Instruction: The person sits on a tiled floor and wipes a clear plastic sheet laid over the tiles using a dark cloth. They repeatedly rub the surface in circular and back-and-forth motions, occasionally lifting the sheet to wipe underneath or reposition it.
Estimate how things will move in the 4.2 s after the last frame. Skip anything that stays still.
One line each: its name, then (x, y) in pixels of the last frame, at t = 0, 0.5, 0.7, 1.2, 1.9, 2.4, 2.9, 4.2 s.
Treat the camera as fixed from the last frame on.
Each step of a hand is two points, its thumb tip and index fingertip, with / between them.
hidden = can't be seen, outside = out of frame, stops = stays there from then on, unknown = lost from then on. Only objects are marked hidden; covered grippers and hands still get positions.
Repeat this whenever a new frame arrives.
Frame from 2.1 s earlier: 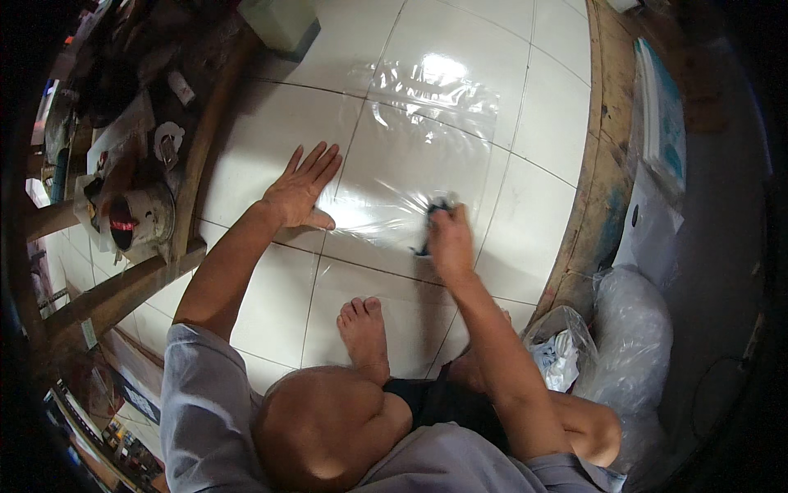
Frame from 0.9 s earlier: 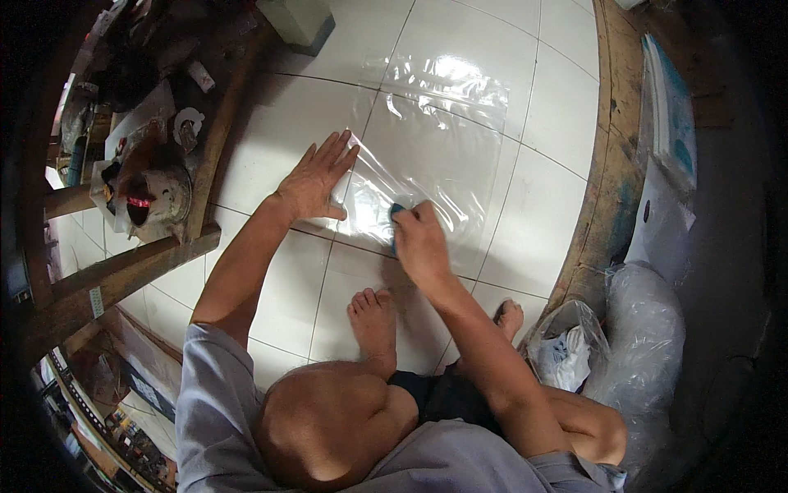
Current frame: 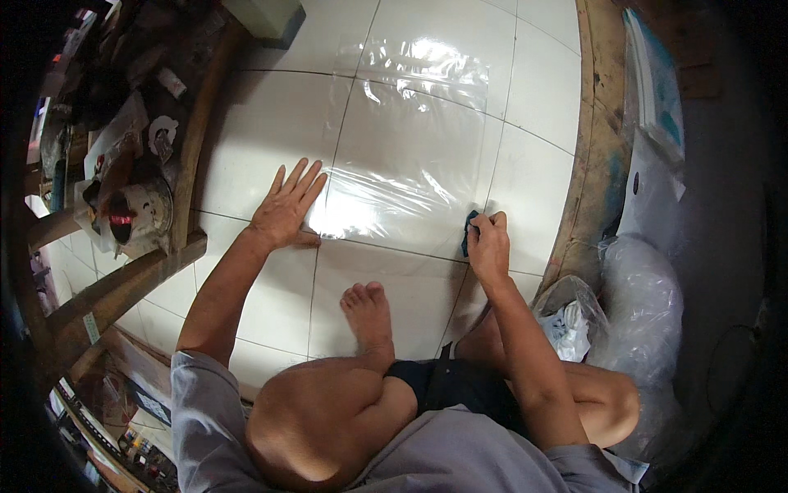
dark blue cloth: (470, 230) (403, 233) (475, 242) (387, 233) (366, 239) (410, 231) (456, 256) (330, 246)
right hand: (472, 229)/(473, 222) (406, 230)/(409, 229) (473, 240)/(475, 235) (389, 236)/(392, 229) (371, 239)/(373, 233) (405, 238)/(409, 238) (457, 256)/(458, 253) (336, 260)/(339, 254)

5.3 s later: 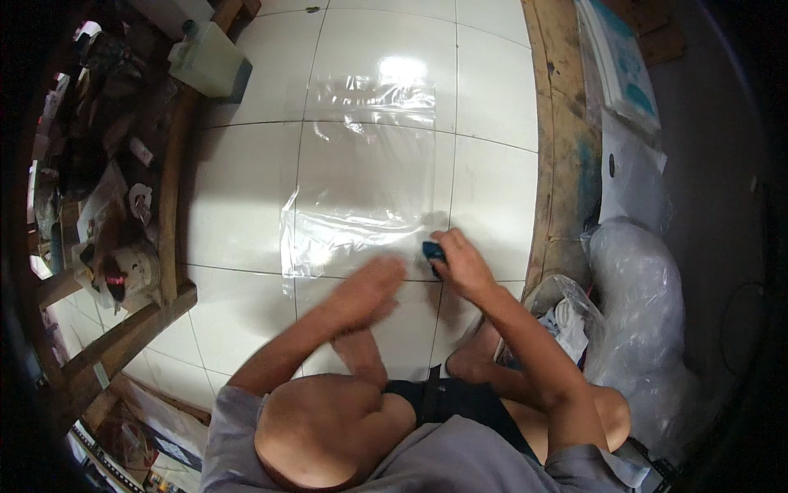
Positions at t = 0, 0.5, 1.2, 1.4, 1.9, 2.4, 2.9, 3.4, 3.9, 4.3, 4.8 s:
dark blue cloth: (433, 254) (423, 219) (452, 136) (478, 169) (484, 204) (488, 209) (555, 251) (478, 224) (387, 241) (407, 241) (406, 263)
clear plastic sheet: (363, 185) (363, 185) (363, 185) (363, 185) (363, 185) (363, 185) (346, 195) (144, 234) (126, 414) (173, 387) (248, 393)
left hand: (386, 303)/(397, 274) (416, 330)/(431, 299) (418, 334)/(432, 305) (399, 323)/(411, 306) (336, 186)/(324, 154) (300, 149)/(282, 128) (306, 122)/(298, 116) (109, 387)/(84, 319) unknown
right hand: (439, 258)/(436, 239) (432, 225)/(426, 218) (453, 128)/(453, 118) (484, 159)/(486, 156) (491, 185)/(486, 176) (489, 194)/(482, 184) (555, 249)/(549, 235) (469, 215)/(457, 209) (367, 241)/(351, 234) (386, 230)/(371, 225) (383, 249)/(371, 241)

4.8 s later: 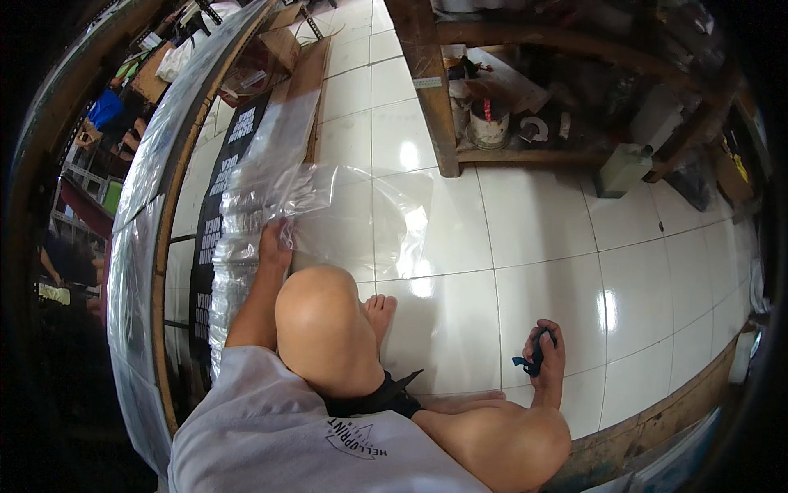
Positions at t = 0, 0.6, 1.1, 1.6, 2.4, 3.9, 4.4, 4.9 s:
dark blue cloth: (536, 352) (523, 357) (514, 357) (511, 364) (520, 393) (647, 432) (638, 427) (632, 424)
clear plastic sheet: (357, 219) (362, 229) (365, 217) (342, 94) (289, 144) hidden hidden hidden
left hand: (285, 222)/(289, 217) (291, 238)/(289, 232) (303, 179)/(311, 180) (306, 88)/(308, 89) (272, 160)/(274, 163) (563, 228)/(562, 225) (716, 334)/(713, 331) unknown
right hand: (547, 333)/(545, 324) (527, 336)/(526, 328) (518, 335)/(518, 330) (513, 343)/(516, 342) (523, 375)/(526, 377) (647, 429)/(651, 433) (637, 427)/(643, 429) (629, 421)/(637, 424)

